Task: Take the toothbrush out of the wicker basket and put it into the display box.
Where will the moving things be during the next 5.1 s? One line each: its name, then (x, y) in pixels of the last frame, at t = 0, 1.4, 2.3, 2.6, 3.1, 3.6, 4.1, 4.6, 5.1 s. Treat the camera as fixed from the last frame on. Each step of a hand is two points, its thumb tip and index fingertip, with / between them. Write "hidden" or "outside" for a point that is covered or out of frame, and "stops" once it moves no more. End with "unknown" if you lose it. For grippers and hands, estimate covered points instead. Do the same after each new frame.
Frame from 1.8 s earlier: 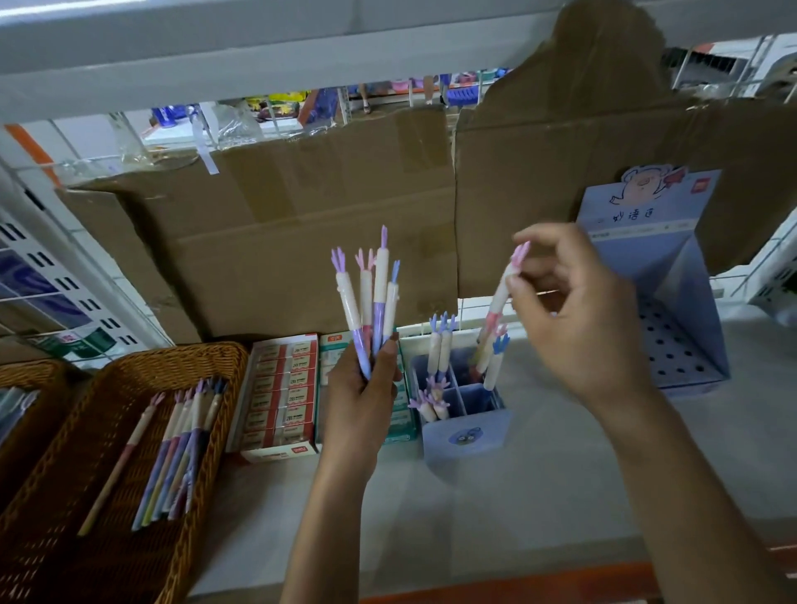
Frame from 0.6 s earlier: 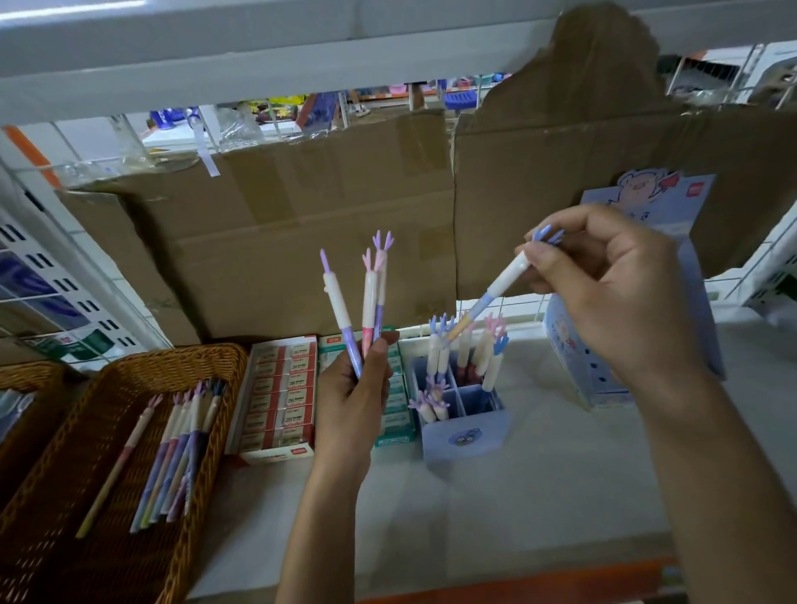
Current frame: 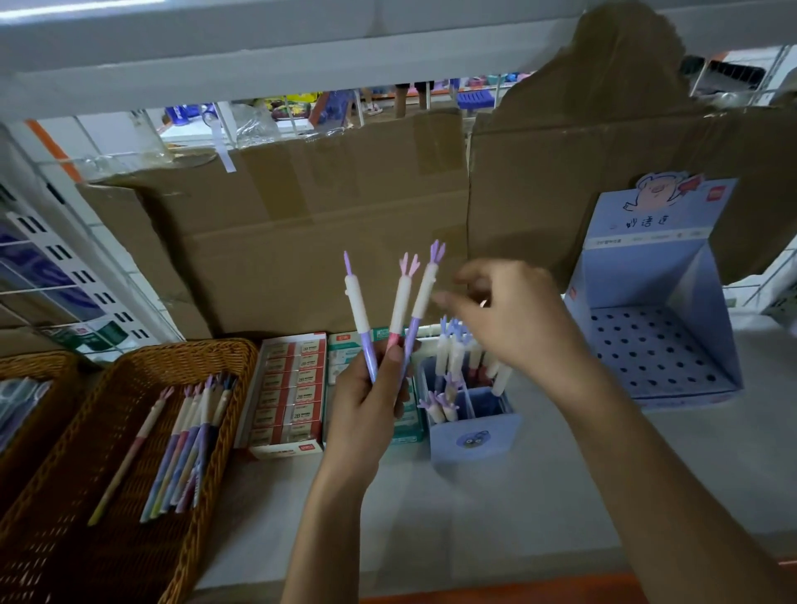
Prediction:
bunch of antler-topped pens: (392, 314) (390, 296) (438, 372) hidden hidden hidden hidden hidden hidden
pink antler-topped pen: (400, 314) (534, 263) hidden hidden hidden hidden hidden hidden hidden
bunch of pink and purple pens: (172, 451) (172, 451) (172, 451) (172, 451) (167, 424) (170, 410) (151, 328) (365, 285) (369, 295)
pink antler-topped pen: hidden hidden hidden hidden hidden hidden (216, 340) (400, 330) (536, 276)
purple antler-topped pen: hidden hidden hidden hidden hidden hidden (194, 313) (390, 268) (383, 284)
left hand: (396, 342)/(411, 371) (384, 324)/(411, 315) (421, 389)/(456, 380) (372, 377)/(396, 355) (198, 451)/(144, 415) (161, 449)/(144, 443) (201, 359)/(218, 378) (393, 330)/(422, 351) (384, 327)/(413, 329)
right hand: (431, 290)/(442, 284) (569, 215)/(566, 215) (419, 343)/(412, 341) (389, 357)/(397, 340) (200, 430)/(193, 422) (185, 415)/(188, 416) (222, 338)/(210, 322) (406, 291)/(400, 281) (556, 233)/(560, 214)

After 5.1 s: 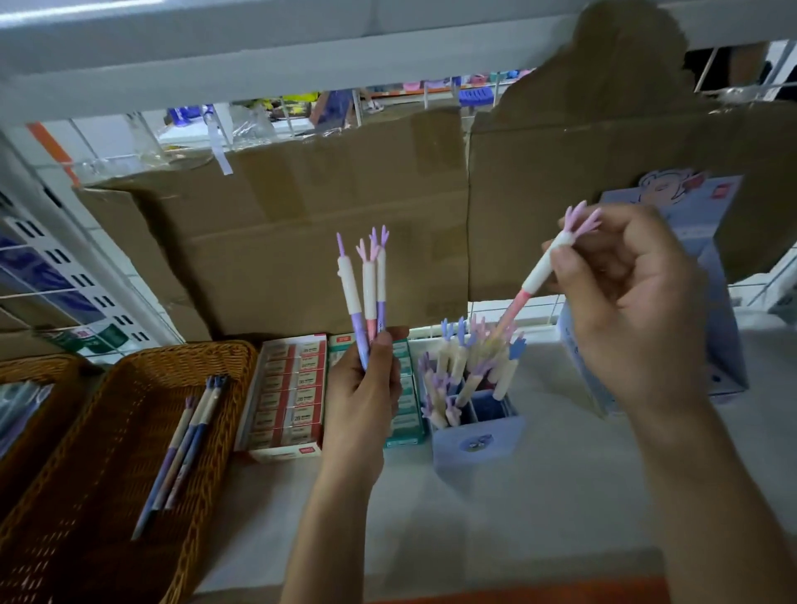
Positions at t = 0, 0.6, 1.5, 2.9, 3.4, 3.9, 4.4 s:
bunch of pink and purple pens: (366, 299) (407, 297) (392, 295) (453, 308) (465, 362) hidden hidden
purple antler-topped pen: (381, 286) (467, 298) (446, 367) hidden hidden hidden hidden
bunch of blue and purple pens: (183, 451) (183, 451) (183, 451) (183, 451) (183, 451) (183, 451) (181, 421)
left hand: (383, 330)/(412, 331) (417, 334)/(421, 372) (392, 320)/(405, 351) (439, 343)/(444, 316) (410, 346)/(420, 333) (337, 365)/(340, 342) (168, 453)/(158, 445)
right hand: (556, 235)/(560, 216) (475, 301)/(470, 280) (443, 377)/(441, 389) (477, 271)/(471, 255) (457, 336)/(456, 340) (388, 358)/(364, 343) (192, 443)/(194, 436)

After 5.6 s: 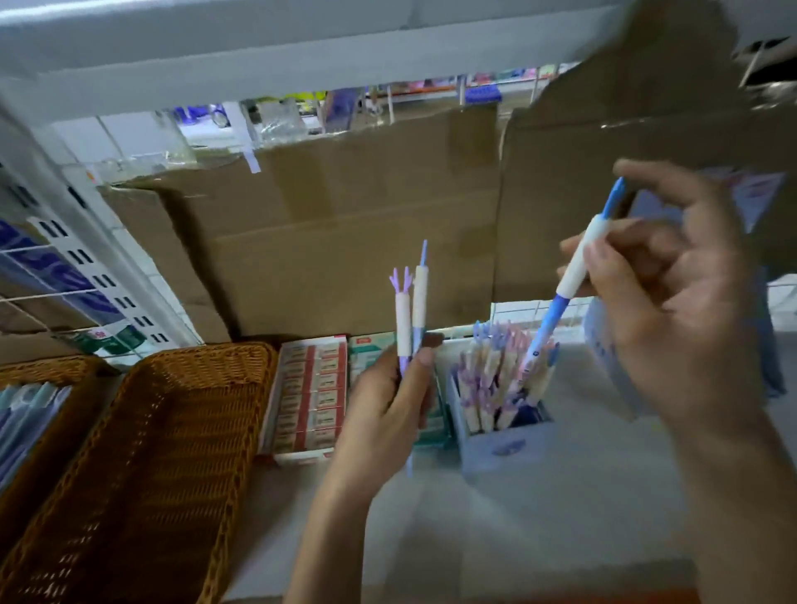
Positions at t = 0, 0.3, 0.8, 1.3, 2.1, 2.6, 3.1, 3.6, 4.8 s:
blue pen holder: (502, 430) (502, 430) (502, 430) (502, 430) (502, 430) (503, 434) (494, 377) (488, 347) (488, 347)
brown wicker basket: (147, 479) (147, 479) (147, 479) (147, 479) (147, 479) (147, 479) (147, 479) (147, 479) outside
bunch of blue and purple pens: (412, 318) (443, 307) (465, 332) (375, 331) (532, 332) hidden hidden hidden hidden
blue antler-topped pen: (568, 286) (559, 353) (551, 384) (551, 384) (551, 384) (551, 384) (551, 384) (551, 384) hidden
light blue antler-topped pen: (420, 303) (456, 292) (516, 313) (498, 340) hidden hidden hidden hidden hidden
left hand: (430, 344)/(442, 379) (453, 336)/(458, 362) (476, 358)/(489, 375) (415, 331)/(420, 323) (514, 416)/(481, 326) (492, 438)/(471, 393) (475, 375)/(460, 368) (406, 416)/(379, 370) outside
right hand: (593, 234)/(623, 163) (556, 332)/(570, 302) (544, 296)/(548, 242) (488, 319)/(484, 316) (504, 311)/(503, 285) (581, 380)/(549, 336) (517, 381)/(523, 326) (440, 432)/(434, 399) outside

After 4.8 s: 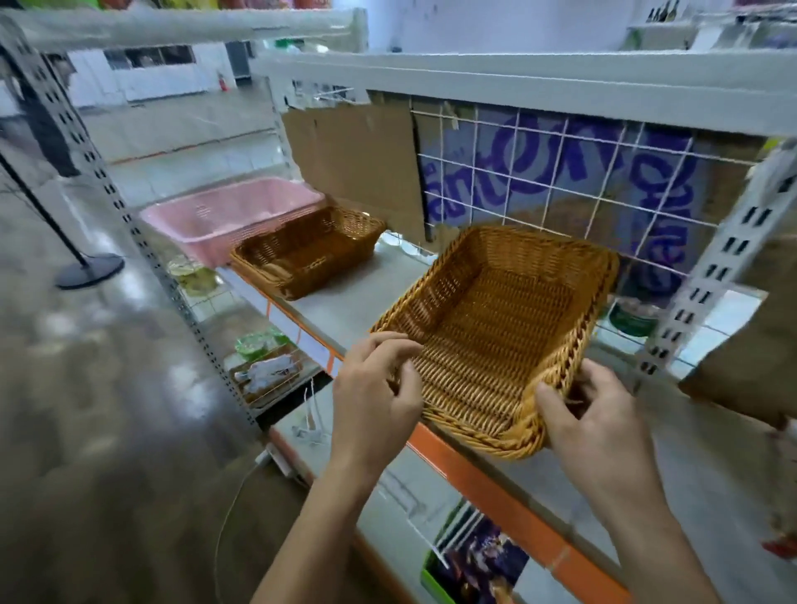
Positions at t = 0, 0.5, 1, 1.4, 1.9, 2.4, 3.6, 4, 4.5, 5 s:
brown wicker basket: (496, 336) (382, 284) (377, 302) (374, 294) stops
wicker basket with toothbrushes: outside outside outside (486, 372) (504, 377) (552, 431) outside stops
bunch of pastel toothbrushes: (497, 336) (497, 336) (497, 336) (497, 336) (497, 336) (497, 336) (497, 336) (677, 412) (698, 391) outside
purple toothbrush: hidden hidden hidden hidden hidden hidden hidden hidden (761, 445) outside
left hand: (407, 361)/(423, 349) (309, 290)/(326, 278) (317, 300)/(333, 297) (425, 320)/(438, 300) (467, 323)/(476, 313) (518, 360)/(535, 348) (693, 466)/(654, 415) (673, 433)/(639, 386) (711, 409)/(677, 395) outside
right hand: (534, 377)/(540, 370) (386, 284)/(397, 291) (373, 297)/(385, 302) (480, 351)/(509, 340) (547, 414)/(557, 389) (617, 466)/(667, 469) (747, 512)/(752, 467) (701, 540)/(707, 510) (740, 465)/(722, 444) outside

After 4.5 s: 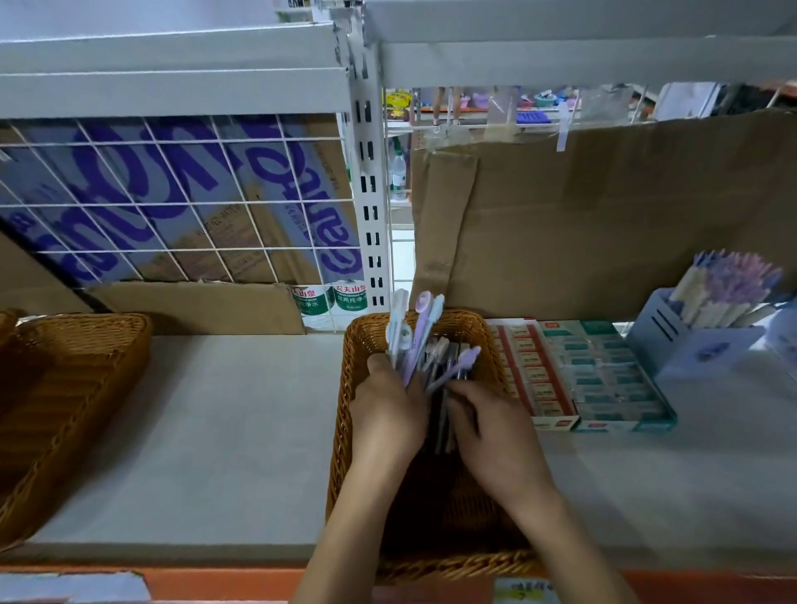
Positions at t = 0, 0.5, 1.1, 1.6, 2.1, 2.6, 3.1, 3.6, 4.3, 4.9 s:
bunch of pastel toothbrushes: (410, 342) (489, 335) outside outside (774, 334) (717, 329) (723, 335) (725, 329) stops
purple toothbrush: (453, 371) (573, 372) outside outside outside outside outside outside outside outside
left hand: (415, 362)/(393, 361) (518, 363)/(526, 356) outside outside outside outside outside (785, 358)/(772, 332) (791, 355)/(782, 338) (790, 356)/(780, 336)
right hand: (448, 397)/(434, 385) (535, 365)/(527, 344) outside outside outside outside/(784, 374) outside outside outside outside

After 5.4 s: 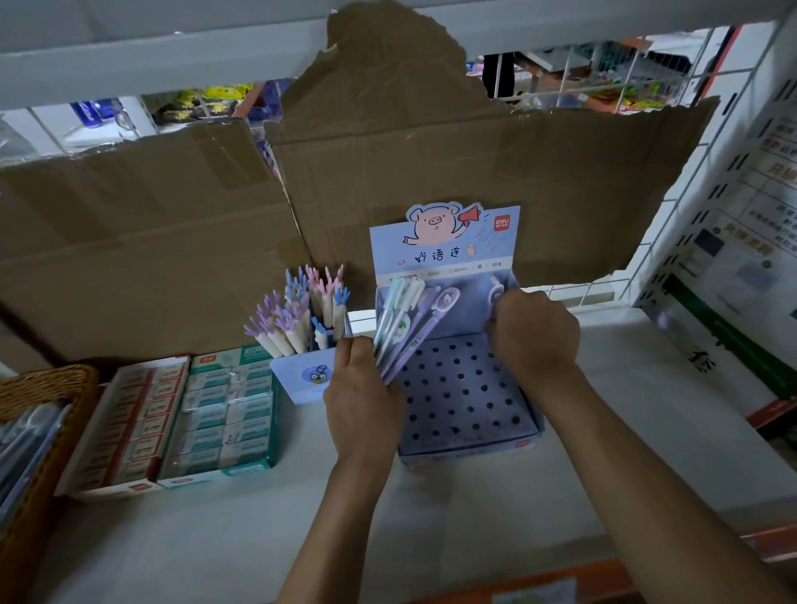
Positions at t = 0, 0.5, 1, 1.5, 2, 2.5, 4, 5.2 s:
bunch of pastel toothbrushes: (407, 331) (418, 319) (394, 312) (393, 303) (391, 298) (368, 293) (382, 298) (373, 312)
light blue toothbrush: hidden hidden (436, 362) (442, 356) (439, 325) (482, 299) (472, 292) (472, 292)
light blue toothbrush: hidden hidden hidden hidden hidden hidden (432, 330) (473, 305)
left hand: (376, 373)/(372, 353) (408, 346)/(398, 344) (430, 328)/(441, 316) (429, 317)/(428, 337) (428, 320)/(436, 316) (382, 319)/(390, 336) (422, 317)/(437, 307) (371, 336)/(363, 346)
right hand: (499, 295)/(504, 301) (497, 283)/(497, 275) (435, 370)/(434, 374) (447, 355)/(442, 371) (438, 346)/(431, 369) (484, 303)/(488, 318) (433, 349)/(425, 352) (471, 316)/(470, 321)

